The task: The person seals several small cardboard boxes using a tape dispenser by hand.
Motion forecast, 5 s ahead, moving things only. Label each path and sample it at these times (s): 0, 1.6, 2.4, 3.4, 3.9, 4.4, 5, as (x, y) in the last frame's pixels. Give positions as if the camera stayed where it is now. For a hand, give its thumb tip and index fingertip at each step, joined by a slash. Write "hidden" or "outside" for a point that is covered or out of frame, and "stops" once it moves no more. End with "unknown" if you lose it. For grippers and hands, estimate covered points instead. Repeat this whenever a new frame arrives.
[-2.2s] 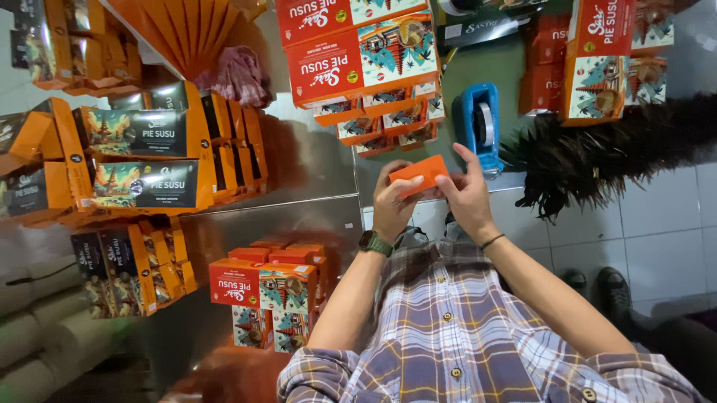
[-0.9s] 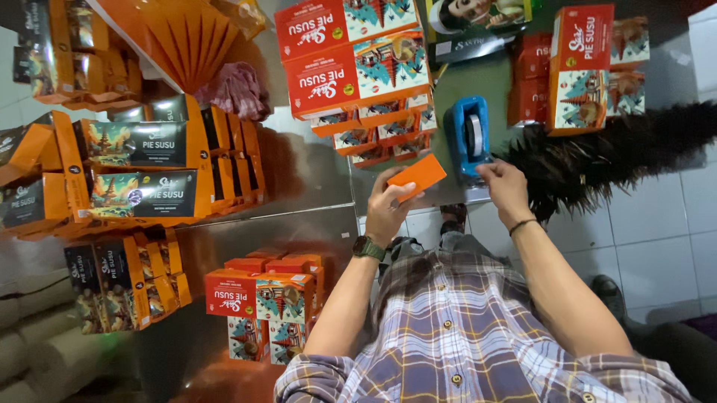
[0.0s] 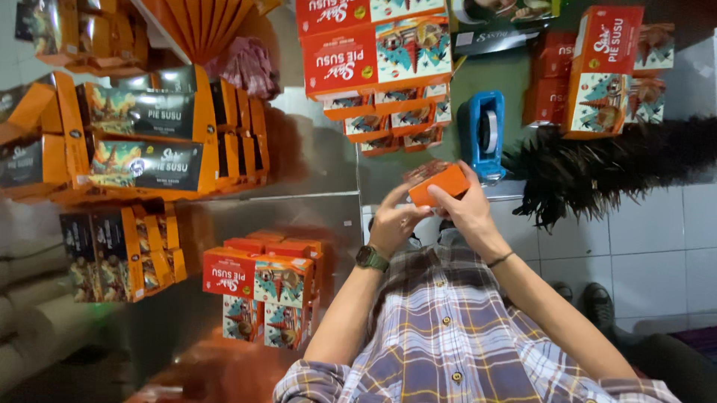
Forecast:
red and orange Pie Susu box: (437, 186) (231, 330) (252, 318) stops
red and orange Pie Susu box: (375, 56) (379, 51) (383, 163) (407, 173) (409, 169) stops
left hand: (429, 213)/(429, 212) (259, 312)/(223, 348) (252, 308)/(226, 306) (412, 185)/(413, 178) (415, 183)/(413, 179) (406, 185)/(399, 185) (410, 180)/(397, 178)
right hand: (431, 193)/(462, 168) (367, 104)/(367, 37) (398, 202)/(376, 138) (489, 162)/(490, 169) (498, 188)/(503, 190) (416, 181)/(429, 190) (415, 179)/(421, 187)

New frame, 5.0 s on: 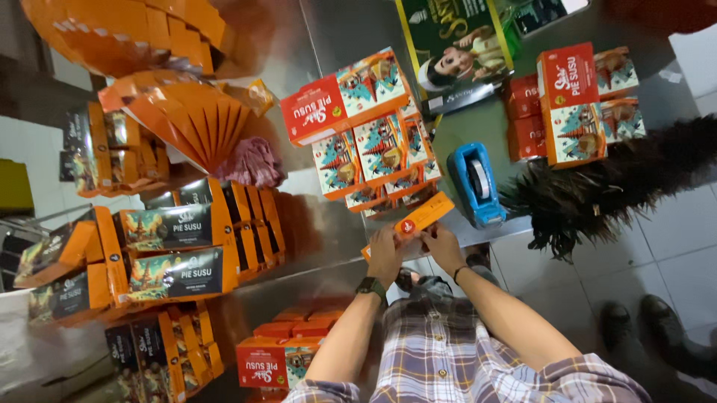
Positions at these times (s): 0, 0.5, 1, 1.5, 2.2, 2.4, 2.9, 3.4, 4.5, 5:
red and orange Pie Susu box: (409, 226) (427, 249) (420, 237) (416, 238) (415, 238) (415, 239) (416, 239) (418, 240) (415, 230) (432, 243)
left hand: (413, 241)/(401, 241) (422, 265)/(393, 230) (427, 252)/(422, 240) (427, 252)/(418, 240) (426, 251)/(418, 239) (427, 253)/(418, 241) (428, 255)/(419, 243) (428, 255)/(420, 243) (369, 259)/(363, 254) (435, 263)/(434, 251)
right hand: (417, 239)/(426, 245) (442, 258)/(443, 244) (482, 210)/(490, 213) (489, 225)/(494, 227) (457, 255)/(451, 234) (449, 257)/(442, 223) (453, 244)/(450, 237) (439, 249)/(461, 212) (455, 235)/(465, 211) (477, 233)/(471, 226)

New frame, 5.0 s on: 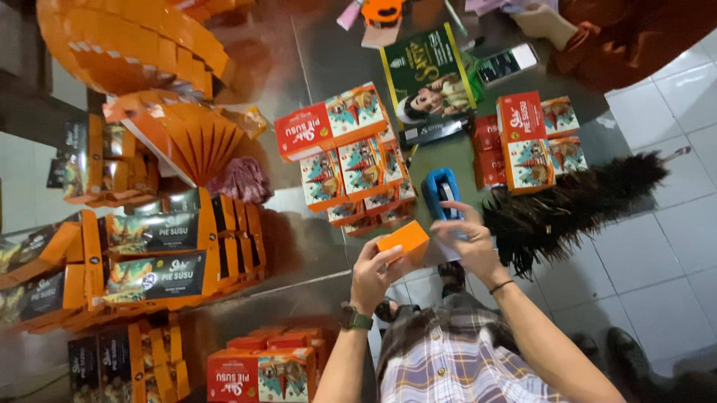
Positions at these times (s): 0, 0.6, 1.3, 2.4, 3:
left hand: (405, 264)/(403, 251) (395, 255)/(393, 241) stops
right hand: (442, 237)/(437, 231) (462, 230)/(467, 231) (454, 227)/(458, 233) (448, 205)/(464, 223) (452, 211)/(461, 227)

